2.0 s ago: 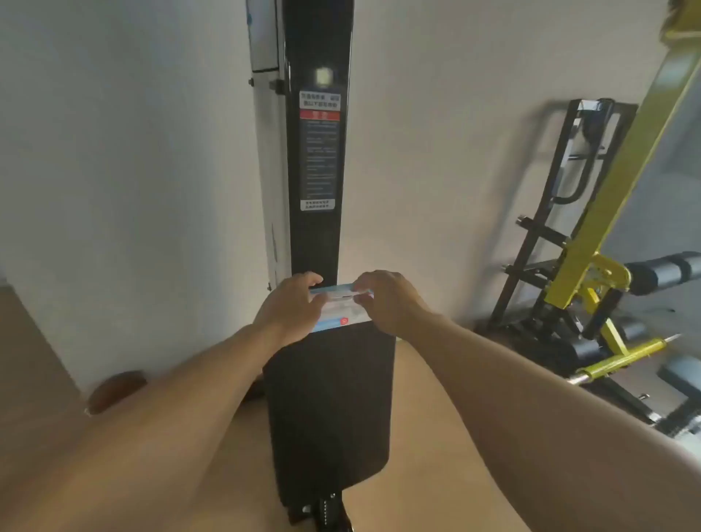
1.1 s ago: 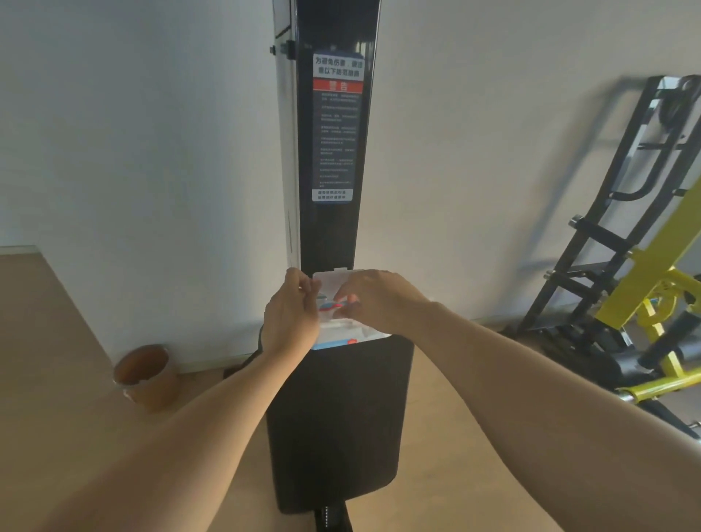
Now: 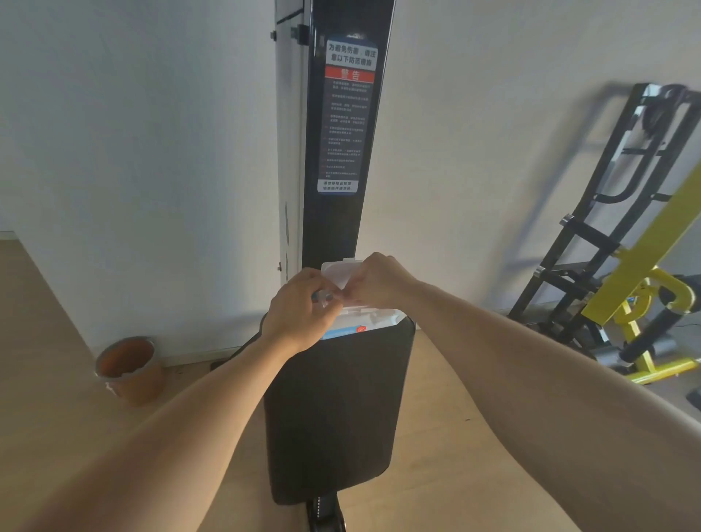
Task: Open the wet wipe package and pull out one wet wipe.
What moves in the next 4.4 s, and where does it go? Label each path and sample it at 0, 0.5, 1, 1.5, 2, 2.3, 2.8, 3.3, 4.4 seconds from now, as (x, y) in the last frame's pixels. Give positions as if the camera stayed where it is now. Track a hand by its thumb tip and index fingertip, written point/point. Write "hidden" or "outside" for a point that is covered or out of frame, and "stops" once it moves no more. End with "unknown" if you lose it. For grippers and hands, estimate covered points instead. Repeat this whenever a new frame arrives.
left hand: (341, 296)/(337, 293) (337, 293)/(330, 294) (336, 295)/(332, 293) (331, 296)/(328, 298) (333, 294)/(327, 299) (328, 291)/(328, 298) (336, 295)/(331, 296) (333, 293)/(332, 295) (330, 296)/(330, 301)
right hand: (325, 293)/(355, 293) (348, 301)/(342, 298) (350, 295)/(351, 309) (352, 291)/(348, 303) (339, 299)/(338, 300) (349, 294)/(345, 300) (345, 294)/(342, 294) (347, 299)/(344, 301) (350, 284)/(350, 291)

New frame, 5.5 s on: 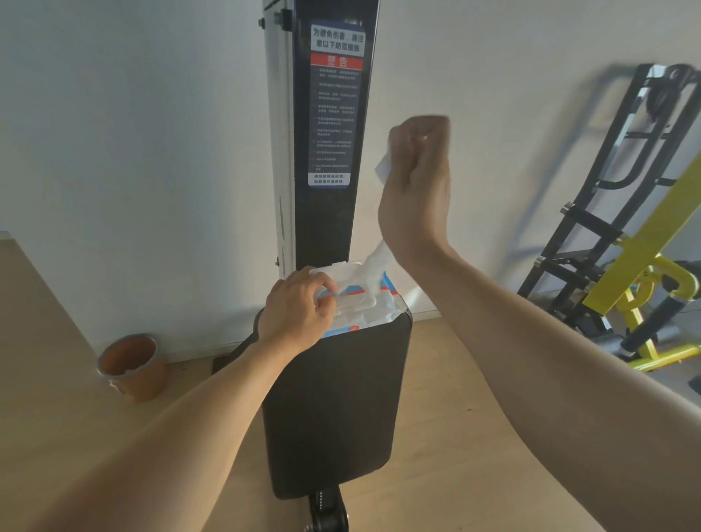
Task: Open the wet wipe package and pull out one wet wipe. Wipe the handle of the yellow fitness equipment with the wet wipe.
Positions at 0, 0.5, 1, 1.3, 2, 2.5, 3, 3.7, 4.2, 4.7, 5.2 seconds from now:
white wet wipe: (379, 252) (410, 331) (419, 359) (411, 355) (439, 347) (502, 387) outside outside outside (685, 308) (669, 306)
left hand: (332, 294)/(328, 290) (345, 293)/(333, 287) (337, 295)/(324, 292) (339, 298)/(331, 296) (348, 280)/(332, 265) (517, 386)/(517, 405) (656, 484)/(670, 499) outside (679, 358)/(664, 355) (686, 285)/(688, 280) (694, 286)/(694, 263)
right hand: (409, 136)/(404, 138) (362, 274)/(353, 263) (353, 300)/(356, 286) (354, 303)/(352, 290) (392, 275)/(391, 281) (517, 317)/(509, 312) outside outside outside (688, 315)/(689, 307) (657, 298)/(660, 299)

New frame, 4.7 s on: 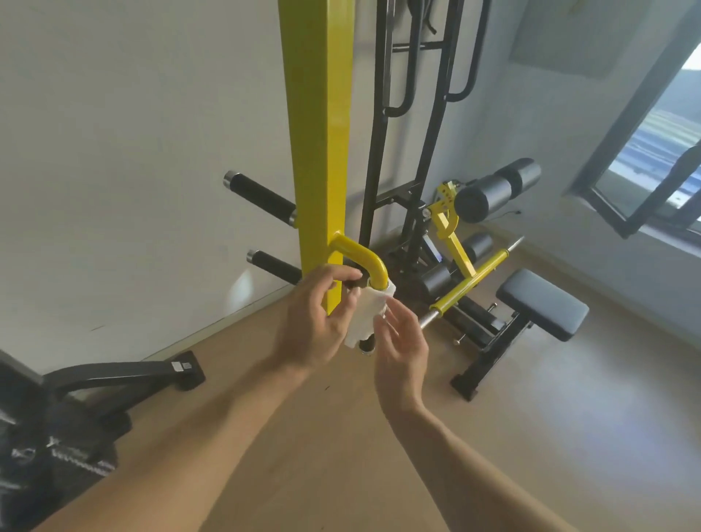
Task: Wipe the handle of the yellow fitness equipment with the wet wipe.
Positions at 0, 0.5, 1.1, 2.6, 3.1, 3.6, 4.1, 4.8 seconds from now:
white wet wipe: (369, 312) (376, 296) (377, 304) (374, 305) (375, 311) (382, 280) (371, 319) (378, 305)
left hand: (356, 284)/(357, 276) (382, 272)/(379, 236) (383, 267)/(383, 233) (373, 265)/(383, 235) (374, 261)/(386, 232) (371, 261)/(386, 231) (372, 259)/(389, 228) (370, 256)/(391, 225)
right hand: (381, 315)/(386, 300) (360, 291)/(368, 288) (361, 300)/(369, 287) (368, 304)/(373, 292) (371, 305)/(378, 305) (370, 286)/(377, 279) (365, 321)/(374, 314) (368, 300)/(377, 305)

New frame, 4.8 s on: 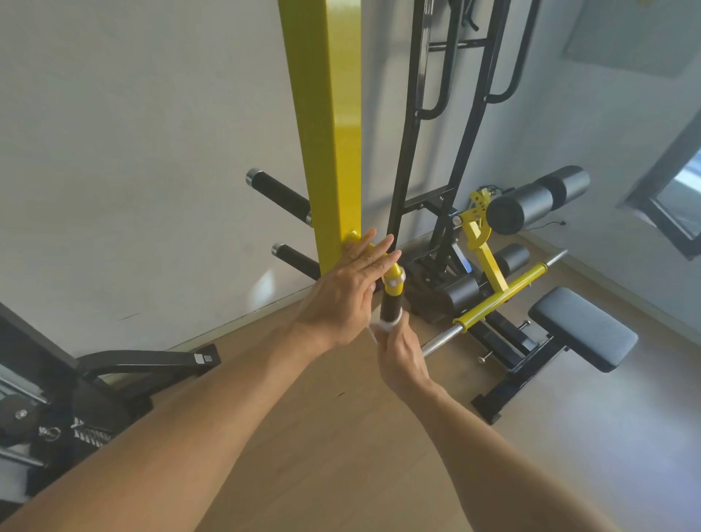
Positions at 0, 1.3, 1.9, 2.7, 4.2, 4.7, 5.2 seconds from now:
white wet wipe: (383, 325) (316, 364) (239, 244) (284, 275) (296, 285) stops
left hand: (373, 275)/(397, 242) (282, 294)/(283, 271) (222, 278)/(225, 265) (266, 258)/(274, 256) (267, 254)/(273, 254) (274, 255)/(280, 256) (272, 256)/(279, 255)
right hand: (372, 319)/(383, 324) (317, 348)/(312, 355) (235, 253)/(234, 248) (291, 279)/(302, 262) (306, 297)/(316, 281) stops

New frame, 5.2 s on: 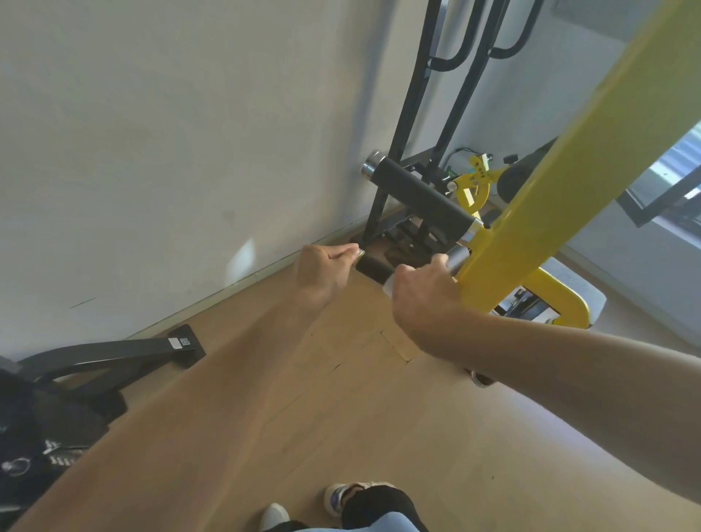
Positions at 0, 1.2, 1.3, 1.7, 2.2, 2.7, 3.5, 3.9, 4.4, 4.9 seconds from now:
white wet wipe: (389, 285) (369, 160) (369, 152) (379, 187) (387, 177) (384, 179) (372, 158) (370, 166) stops
left hand: (355, 247)/(355, 244) (358, 233)/(360, 236) (348, 223)/(354, 224) (355, 145)/(367, 142) (361, 148)/(363, 143) (361, 145)/(363, 140) (360, 145)/(365, 141) (363, 148)/(366, 144) (366, 151)/(373, 146) (367, 151)/(372, 147)
right hand: (409, 297)/(412, 277) (390, 179)/(377, 151) (356, 201)/(368, 151) (385, 197)/(393, 175) (397, 193)/(410, 181) (381, 188)/(408, 170) (360, 174)/(379, 140) (378, 180)/(379, 172) (371, 172)/(384, 170) (376, 176)/(388, 169)

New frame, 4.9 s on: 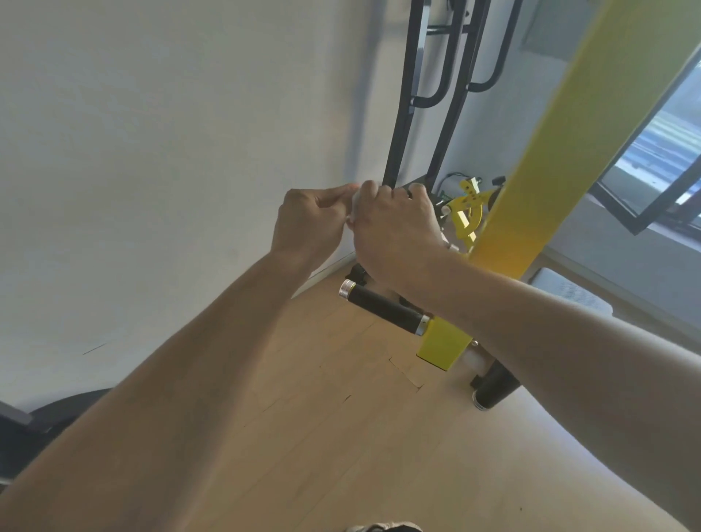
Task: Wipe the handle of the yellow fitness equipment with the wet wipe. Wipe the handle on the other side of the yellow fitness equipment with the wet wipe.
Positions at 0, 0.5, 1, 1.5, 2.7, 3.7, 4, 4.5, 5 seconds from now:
white wet wipe: (355, 204) (364, 211) (349, 209) (365, 202) (422, 231) outside outside hidden hidden
left hand: (354, 191)/(359, 186) (355, 186)/(355, 185) (356, 187)/(358, 185) (350, 186)/(351, 185) (360, 184)/(358, 187) outside outside unknown
right hand: (363, 211)/(375, 205) (371, 224)/(380, 209) (358, 203)/(367, 199) (362, 210)/(377, 208) (443, 256)/(471, 257) outside outside unknown

